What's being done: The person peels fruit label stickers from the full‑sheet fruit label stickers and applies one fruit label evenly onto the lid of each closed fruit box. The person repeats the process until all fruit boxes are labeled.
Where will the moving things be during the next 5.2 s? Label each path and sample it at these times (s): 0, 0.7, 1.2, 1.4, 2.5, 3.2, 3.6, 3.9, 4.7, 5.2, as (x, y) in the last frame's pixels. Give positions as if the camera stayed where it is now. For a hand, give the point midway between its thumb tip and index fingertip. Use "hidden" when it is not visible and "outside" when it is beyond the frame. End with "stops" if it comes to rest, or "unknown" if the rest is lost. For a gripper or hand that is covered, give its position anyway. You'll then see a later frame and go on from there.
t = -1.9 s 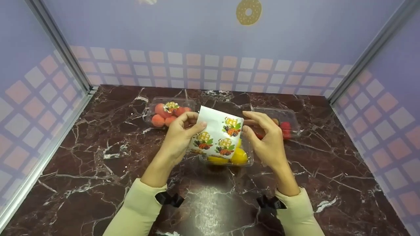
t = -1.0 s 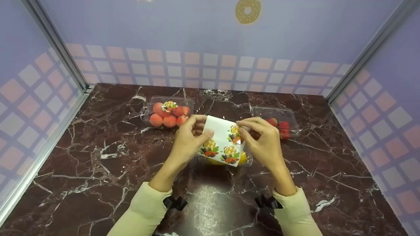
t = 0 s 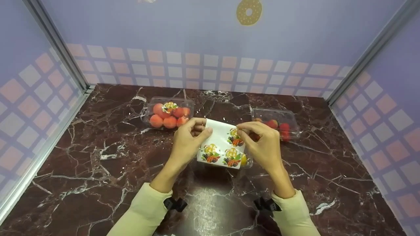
white sheet of fruit label stickers: (221, 144) (224, 144) (223, 145) (223, 145) (220, 148) (217, 149) (215, 147) (214, 145) (213, 145) (210, 138)
colorful fruit label sticker: (235, 137) (237, 137) (236, 138) (235, 138) (233, 141) (230, 143) (229, 143) (228, 142) (234, 138) (243, 134)
left hand: (208, 123) (210, 126) (209, 126) (209, 126) (206, 124) (204, 123) (203, 123) (203, 122) (199, 120) (194, 118)
right hand: (236, 126) (236, 126) (237, 126) (236, 127) (232, 131) (230, 133) (232, 135) (232, 136) (241, 135) (250, 130)

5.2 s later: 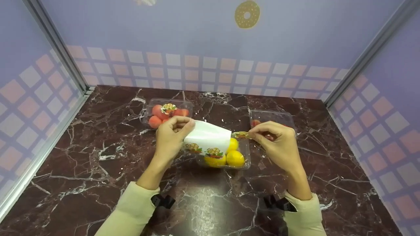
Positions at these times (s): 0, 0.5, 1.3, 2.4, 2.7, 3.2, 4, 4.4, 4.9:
white sheet of fruit label stickers: (207, 139) (175, 144) (134, 155) (123, 144) stops
colorful fruit label sticker: (241, 135) (244, 136) (252, 136) (250, 138) (250, 139) (247, 138) (238, 138) (232, 141) (229, 143)
left hand: (192, 120) (163, 119) (123, 128) (112, 120) (114, 121) (117, 106) (198, 114) (219, 129) (222, 134)
right hand: (248, 132) (249, 132) (256, 132) (254, 134) (254, 135) (250, 133) (237, 130) (232, 132) (228, 135)

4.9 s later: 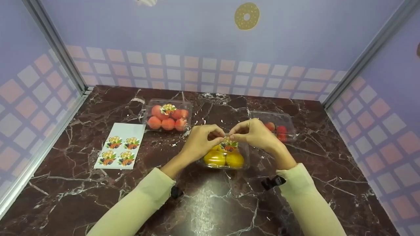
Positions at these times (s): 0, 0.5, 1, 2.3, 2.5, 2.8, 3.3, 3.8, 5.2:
left hand: (222, 135) (218, 136) (217, 136) (217, 136) (217, 136) (217, 137) (217, 137) (216, 138) (217, 128)

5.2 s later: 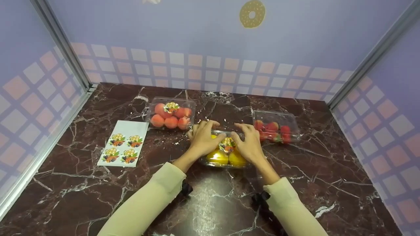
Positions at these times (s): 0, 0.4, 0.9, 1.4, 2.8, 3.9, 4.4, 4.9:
left hand: (220, 127) (220, 129) (219, 130) (215, 130) (218, 132) (219, 132) (222, 135) (220, 136)
right hand: (231, 126) (229, 128) (229, 130) (233, 130) (230, 133) (235, 131) (230, 135) (230, 136)

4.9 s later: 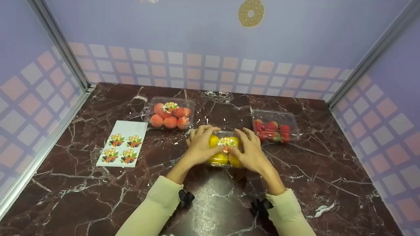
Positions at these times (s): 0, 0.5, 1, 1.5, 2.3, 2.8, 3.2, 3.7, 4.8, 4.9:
colorful fruit label sticker: (226, 144) (226, 144) (226, 144) (226, 144) (226, 145) (226, 144) (226, 142) (225, 134) (224, 113) (224, 112)
clear plastic box of lemons: (224, 149) (224, 149) (224, 149) (224, 149) (224, 149) (224, 149) (224, 147) (223, 139) (222, 118) (222, 118)
left hand: (219, 136) (215, 135) (211, 133) (203, 132) (202, 137) (202, 137) (202, 135) (202, 129) (206, 109) (207, 110)
right hand: (229, 136) (234, 136) (243, 134) (246, 140) (246, 142) (246, 141) (244, 140) (243, 136) (241, 112) (241, 112)

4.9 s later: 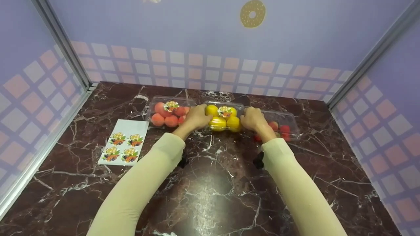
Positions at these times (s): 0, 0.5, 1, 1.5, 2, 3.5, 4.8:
clear plastic box of strawberries: (276, 127) (276, 127) (276, 127) (276, 127) (275, 127) (275, 142) (251, 155)
left hand: (207, 110) (207, 110) (221, 104) (249, 119) (256, 124) (252, 135) (228, 147)
right hand: (241, 112) (241, 114) (261, 104) (295, 115) (297, 121) (294, 139) (271, 152)

